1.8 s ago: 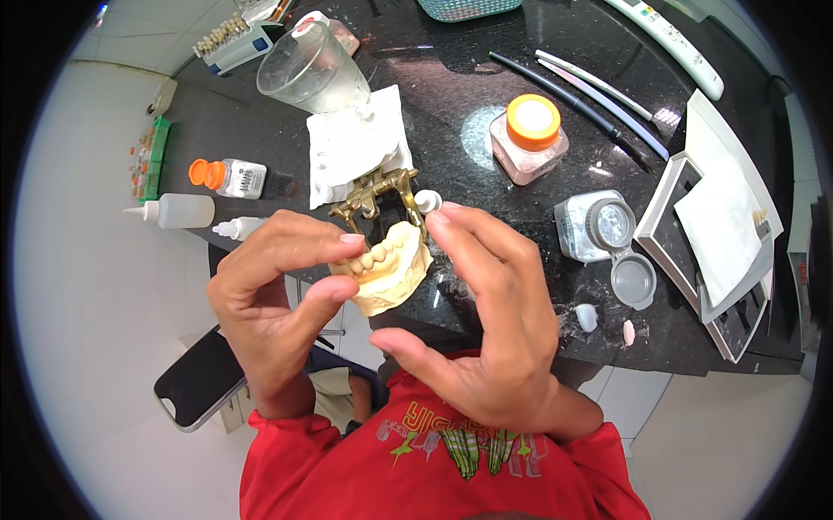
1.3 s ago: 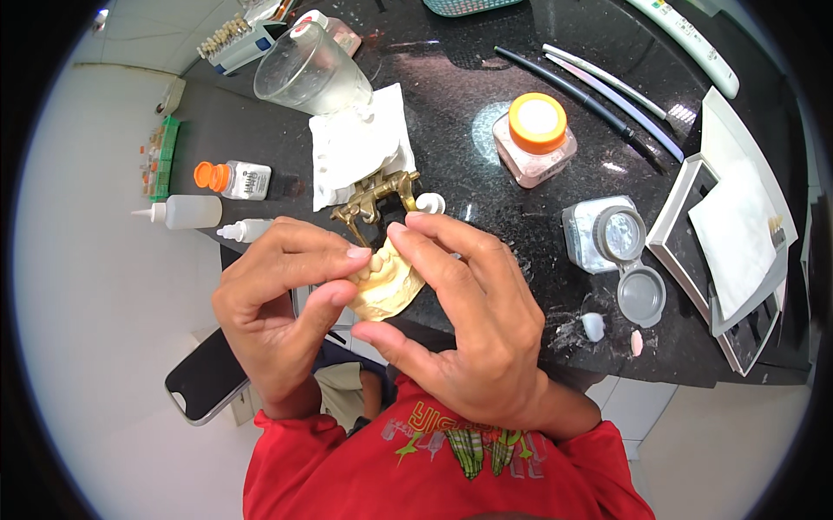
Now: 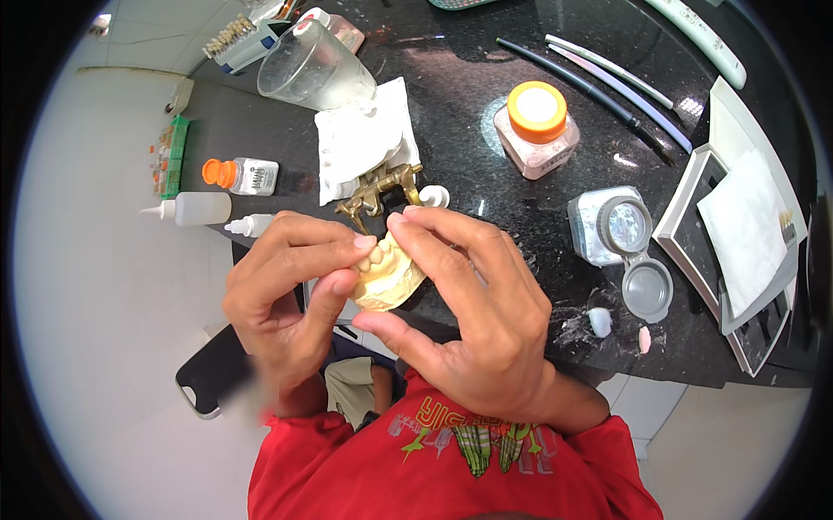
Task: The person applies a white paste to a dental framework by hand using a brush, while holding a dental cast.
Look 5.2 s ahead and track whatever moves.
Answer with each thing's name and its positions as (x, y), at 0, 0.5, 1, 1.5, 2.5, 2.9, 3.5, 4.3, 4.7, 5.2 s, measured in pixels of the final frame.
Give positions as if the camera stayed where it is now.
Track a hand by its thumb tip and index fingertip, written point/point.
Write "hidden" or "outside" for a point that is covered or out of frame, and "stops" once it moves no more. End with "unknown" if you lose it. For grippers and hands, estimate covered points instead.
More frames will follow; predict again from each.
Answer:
yellow dental cast on brass articulator: (387, 277) (382, 277) (386, 272) (385, 274) (387, 270) (352, 283) (345, 286) (347, 286) (353, 281) (357, 275)
dental bridge framework: (376, 253) (364, 258) (375, 251) (376, 253) (379, 254) (332, 268) (327, 271) (328, 271) (333, 267) (342, 259)
left hand: (366, 273)/(359, 244) (378, 333)/(323, 233) (398, 302)/(358, 233) (402, 303)/(355, 230) (393, 285)/(361, 224) (367, 301)/(320, 249) (366, 308)/(319, 263) (367, 311)/(318, 259) (380, 306)/(304, 233) (381, 282)/(314, 220)
right hand: (375, 316)/(405, 224) (392, 315)/(392, 229) (407, 298)/(390, 233) (408, 296)/(389, 231) (385, 301)/(427, 191) (362, 316)/(368, 218) (346, 315)/(351, 218) (353, 317)/(352, 229) (364, 320)/(368, 225) (368, 308)/(388, 219)

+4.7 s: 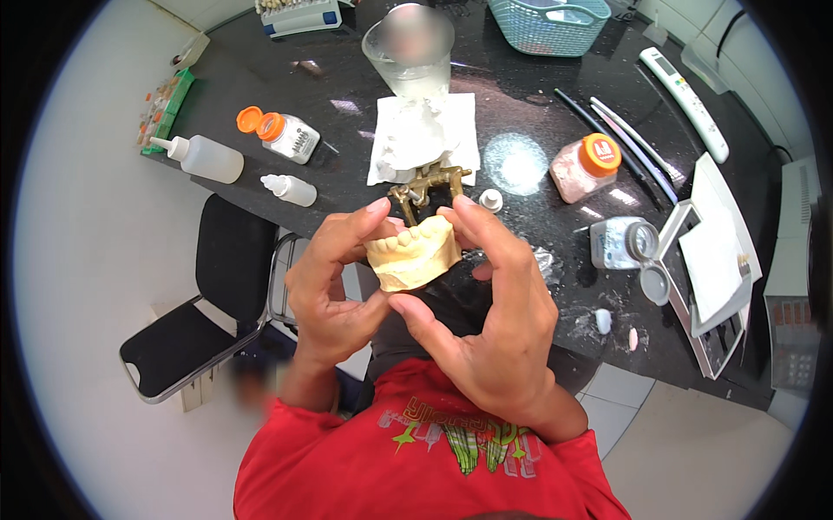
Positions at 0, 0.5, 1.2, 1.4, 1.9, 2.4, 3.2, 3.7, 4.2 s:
yellow dental cast on brass articulator: (415, 257) (424, 251) (436, 246) (440, 243) (443, 244) (449, 249) stops
dental bridge framework: (397, 240) (412, 233) (422, 226) (425, 223) (436, 221) (447, 229) (454, 228) stops
left hand: (422, 290)/(372, 201) (430, 265)/(402, 188) (438, 265)/(431, 216) (442, 263)/(434, 212) (452, 275)/(438, 192) (419, 216)/(438, 206) (430, 224)/(447, 213) stops
right hand: (412, 299)/(466, 203) (424, 286)/(486, 202) (616, 374)/(644, 353) (576, 347)/(589, 333) (547, 289)/(557, 279) (498, 221)/(496, 203) (475, 228)/(479, 216) (473, 229)/(478, 217) (481, 231)/(478, 215)

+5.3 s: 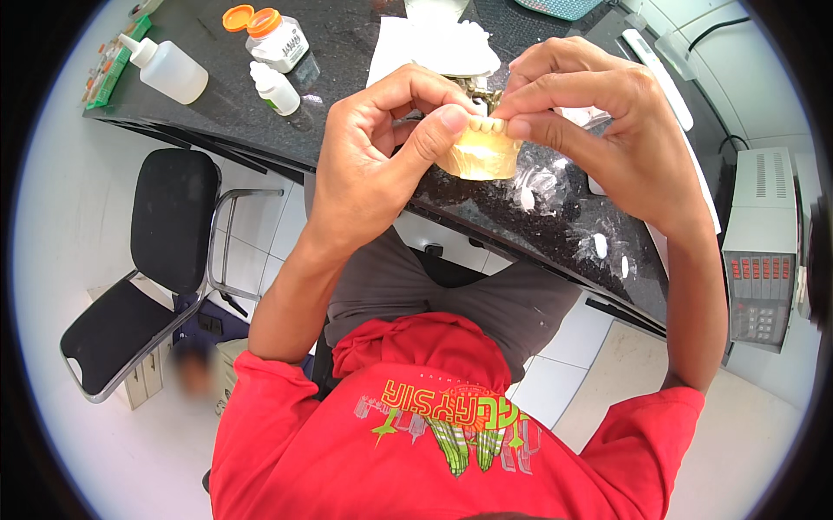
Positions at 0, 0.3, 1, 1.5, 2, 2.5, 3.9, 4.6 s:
dental bridge framework: (487, 125) (488, 126) (483, 127) (482, 126) (481, 126) (479, 127) (507, 124) (511, 125)
left hand: (461, 116)/(468, 113) (456, 116)/(469, 118) (456, 122)/(460, 118) (455, 119)/(459, 116) (455, 121)/(462, 115) (451, 122)/(460, 114) (484, 123)/(489, 117) (476, 119)/(485, 114)
right hand: (518, 126)/(510, 110) (523, 132)/(511, 119) (520, 132)/(508, 119) (513, 127)/(511, 117) (510, 129)/(509, 118) (512, 125)/(508, 116) (537, 135)/(526, 123) (536, 136)/(525, 122)

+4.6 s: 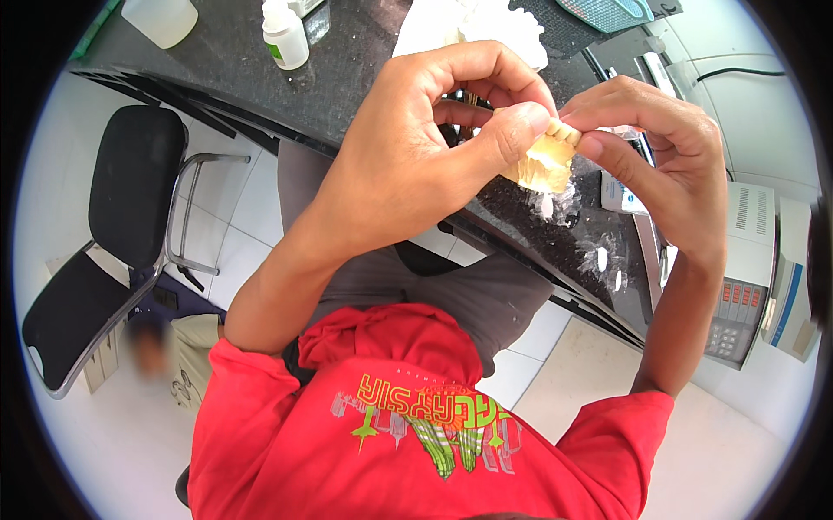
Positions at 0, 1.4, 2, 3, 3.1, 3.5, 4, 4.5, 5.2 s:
yellow dental cast on brass articulator: (543, 162) (516, 154) stops
dental bridge framework: (562, 131) (640, 202) (604, 288) (570, 272) (571, 272) (567, 269) (580, 291) (572, 289) (573, 289)
dark blue-handled brush: (597, 66) (597, 66) (597, 66) (633, 106) (655, 103) (739, 313) (666, 326) (662, 320) (659, 324)
left hand: (534, 118)/(536, 112) (609, 205)/(650, 164) (585, 279)/(608, 265) (564, 258)/(559, 237) (563, 260)/(563, 238) (551, 260)/(568, 240) (570, 283)/(577, 266) (562, 281)/(572, 262) (563, 279)/(572, 262)
right hand: (582, 148)/(574, 131) (660, 232)/(642, 207) (746, 244)/(739, 232) (637, 134)/(641, 115) (656, 135)/(660, 118) (696, 316)/(697, 293) (622, 316)/(632, 313) (623, 312)/(629, 312) (618, 319)/(629, 316)

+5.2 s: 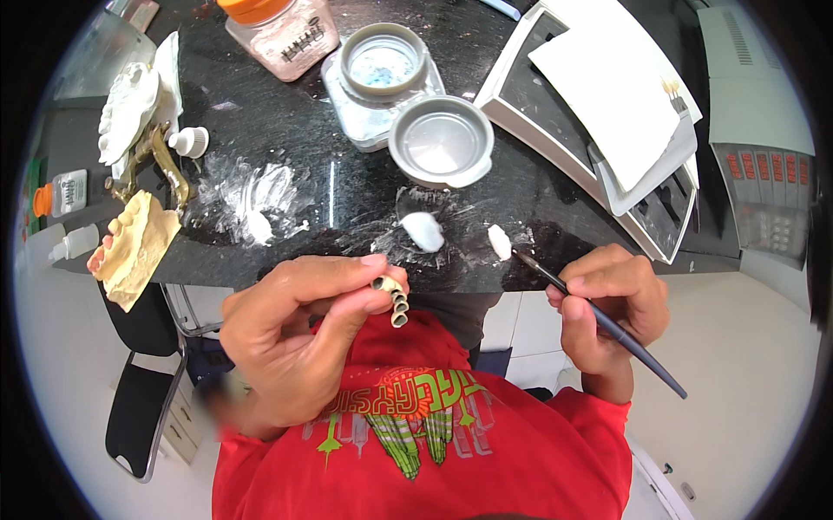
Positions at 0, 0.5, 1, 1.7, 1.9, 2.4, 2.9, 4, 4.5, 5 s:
dark blue-handled brush: (604, 321) (674, 276) (678, 279) (602, 325) (598, 329) (592, 335) (524, 357) stops
right hand: (557, 290)/(575, 282) (643, 227)/(664, 213) (649, 227)/(656, 205) (549, 291)/(574, 286) (548, 293)/(565, 286) (540, 319)/(562, 306) (465, 351)/(484, 331) (462, 350)/(481, 329) stops

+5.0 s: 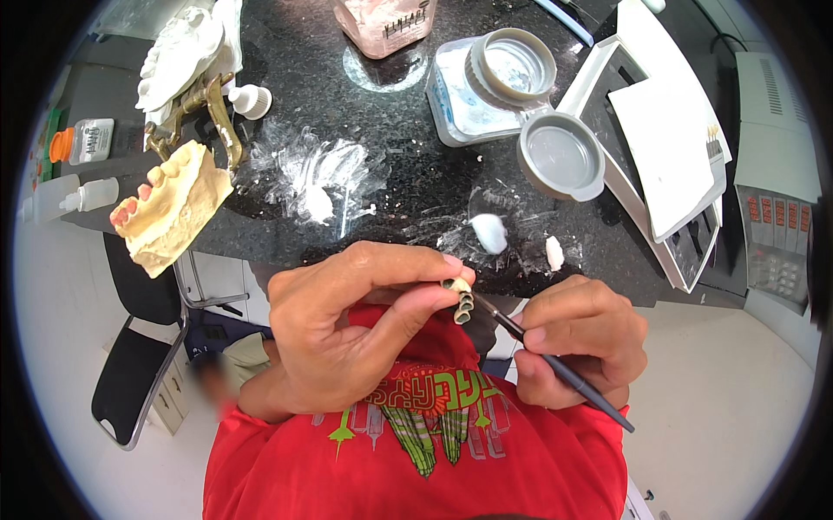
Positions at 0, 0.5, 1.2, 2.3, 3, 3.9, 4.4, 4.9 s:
dark blue-handled brush: (556, 363) (570, 357) stops
left hand: (437, 289)/(435, 263) (432, 286)/(441, 265) (442, 287)/(453, 266) unknown
right hand: (502, 348)/(528, 332) (519, 353)/(544, 331) (517, 343)/(534, 326) stops

